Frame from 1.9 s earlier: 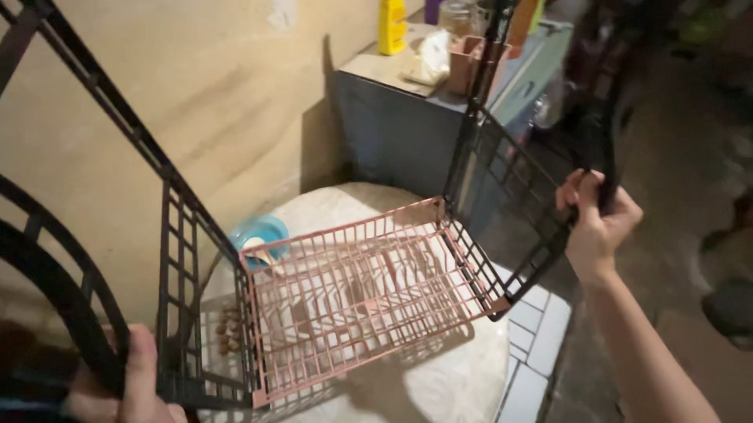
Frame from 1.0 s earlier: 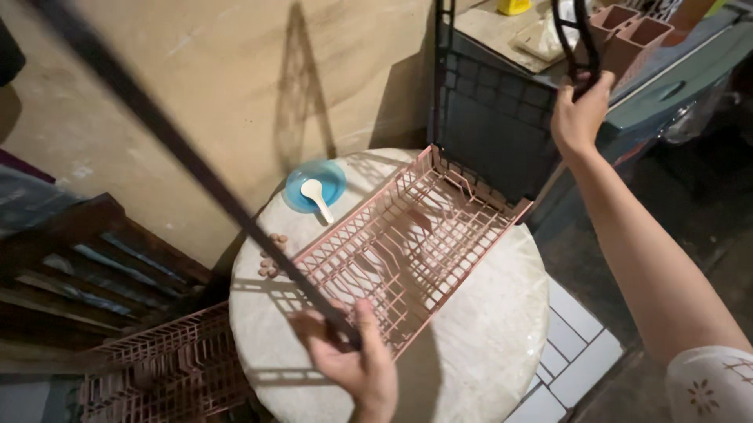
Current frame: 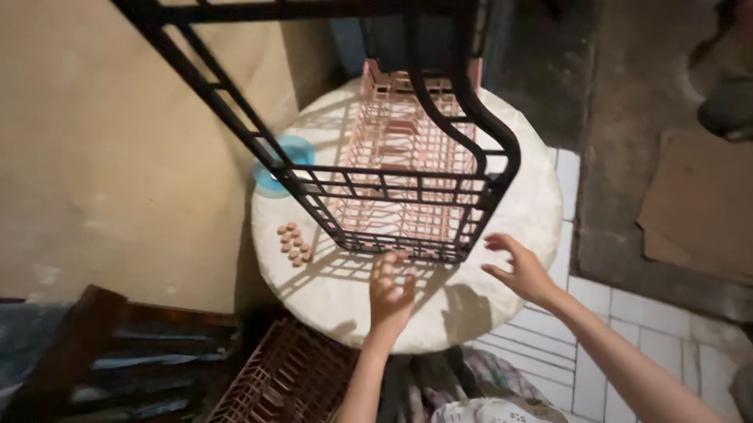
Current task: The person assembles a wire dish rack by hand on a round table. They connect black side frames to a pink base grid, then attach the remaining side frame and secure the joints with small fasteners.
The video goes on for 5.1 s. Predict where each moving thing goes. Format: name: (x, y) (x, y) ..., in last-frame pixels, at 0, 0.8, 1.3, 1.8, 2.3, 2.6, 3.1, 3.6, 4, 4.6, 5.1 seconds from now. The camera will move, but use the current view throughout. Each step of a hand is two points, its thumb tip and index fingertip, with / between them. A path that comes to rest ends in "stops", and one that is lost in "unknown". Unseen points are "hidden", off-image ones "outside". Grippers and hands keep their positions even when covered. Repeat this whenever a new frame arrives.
small pink screw knob: hidden hidden hidden (292, 237) (294, 242) (310, 250) (457, 264) (508, 242) (507, 237) stops
small pink screw knob: hidden hidden hidden (283, 242) (285, 246) (300, 255) (374, 271) (383, 280) stops
left hand: (408, 271)/(400, 259) (462, 234)/(464, 241) (417, 235)/(405, 220) (295, 273)/(276, 258) (290, 250)/(292, 246) (309, 259)/(312, 258) (385, 280)/(374, 263) (504, 231)/(497, 219) (507, 230)/(509, 227) (505, 230)/(505, 227) (514, 227)/(509, 228)
right hand: (484, 268)/(488, 242) (478, 243)/(473, 230) (482, 235)/(491, 222) (327, 266)/(320, 252) (300, 247)/(298, 242) (311, 256)/(313, 253) (456, 267)/(459, 260) (505, 249)/(516, 243) (504, 247)/(515, 239) (509, 243)/(511, 242) (508, 243)/(507, 244)

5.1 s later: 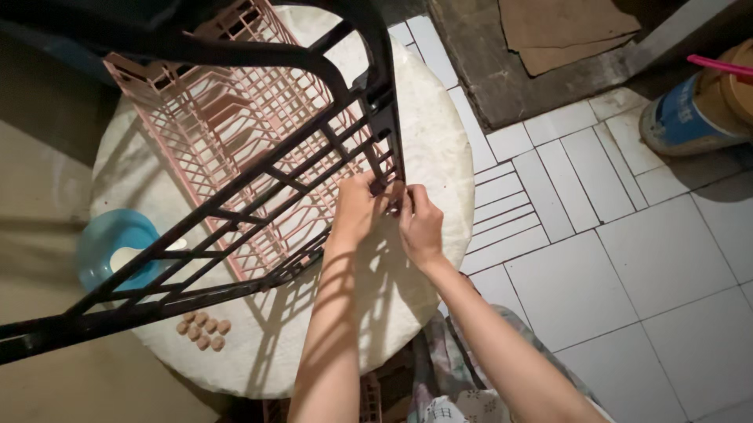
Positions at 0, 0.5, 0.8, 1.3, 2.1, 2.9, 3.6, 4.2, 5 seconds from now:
small pink screw knob: (399, 190) (404, 190) (402, 192) (402, 191) (400, 191) (399, 193) (371, 174) stops
small pink screw knob: (316, 313) (316, 313) (316, 313) (316, 313) (316, 313) (316, 313) (316, 313) (297, 301) (263, 271)
left hand: (397, 182)/(395, 182) (398, 181)/(394, 181) (396, 179)/(393, 175) (389, 182)/(386, 183) (390, 184)/(386, 183) (388, 181)/(386, 183) (378, 205)/(364, 182) (237, 275)/(215, 262) (243, 264)/(241, 259)
right hand: (405, 194)/(405, 193) (405, 203)/(410, 191) (412, 180)/(398, 200) (401, 196)/(404, 192) (399, 189)/(407, 192) (408, 182)/(409, 202) (395, 212)/(381, 211) (292, 314)/(287, 308) (256, 283)/(262, 271)

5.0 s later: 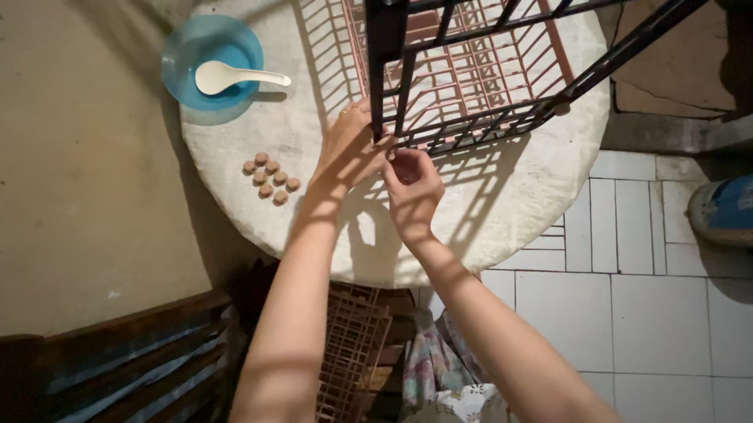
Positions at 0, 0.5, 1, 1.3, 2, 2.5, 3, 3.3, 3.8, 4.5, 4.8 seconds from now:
left hand: (393, 134)/(391, 129) (393, 126)/(389, 120) (416, 128)/(400, 126) (417, 123)/(403, 123) (417, 128)/(407, 125) (419, 127)/(407, 123) (409, 118)/(408, 125) stops
right hand: (386, 162)/(395, 154) (392, 157)/(398, 157) (390, 157)/(396, 154) (388, 154)/(399, 154) (397, 139)/(386, 155) (391, 153)/(400, 144) (390, 156)/(396, 150) (392, 155)/(402, 150) (391, 155)/(398, 149) (395, 143)/(385, 150) (387, 151)/(382, 156)

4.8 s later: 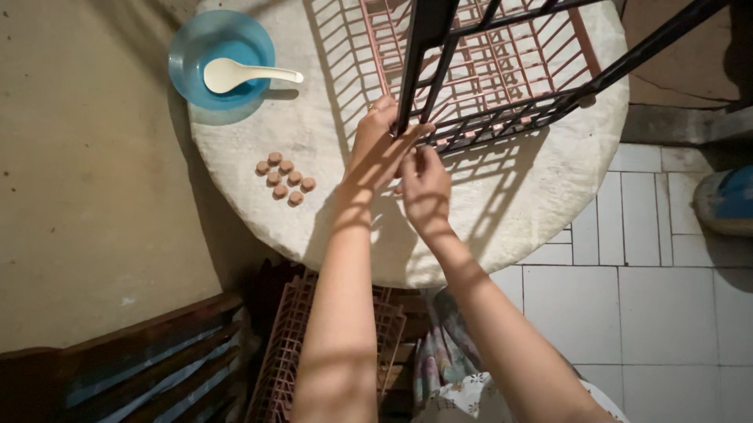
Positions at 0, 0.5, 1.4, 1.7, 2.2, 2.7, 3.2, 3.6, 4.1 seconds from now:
right hand: (407, 153)/(402, 158) (417, 147)/(404, 158) (418, 142)/(405, 152) (414, 155)/(421, 157) (421, 142)/(409, 151) (413, 148)/(415, 155) (417, 142)/(419, 148) (399, 150)/(411, 142) (404, 138)/(405, 138)

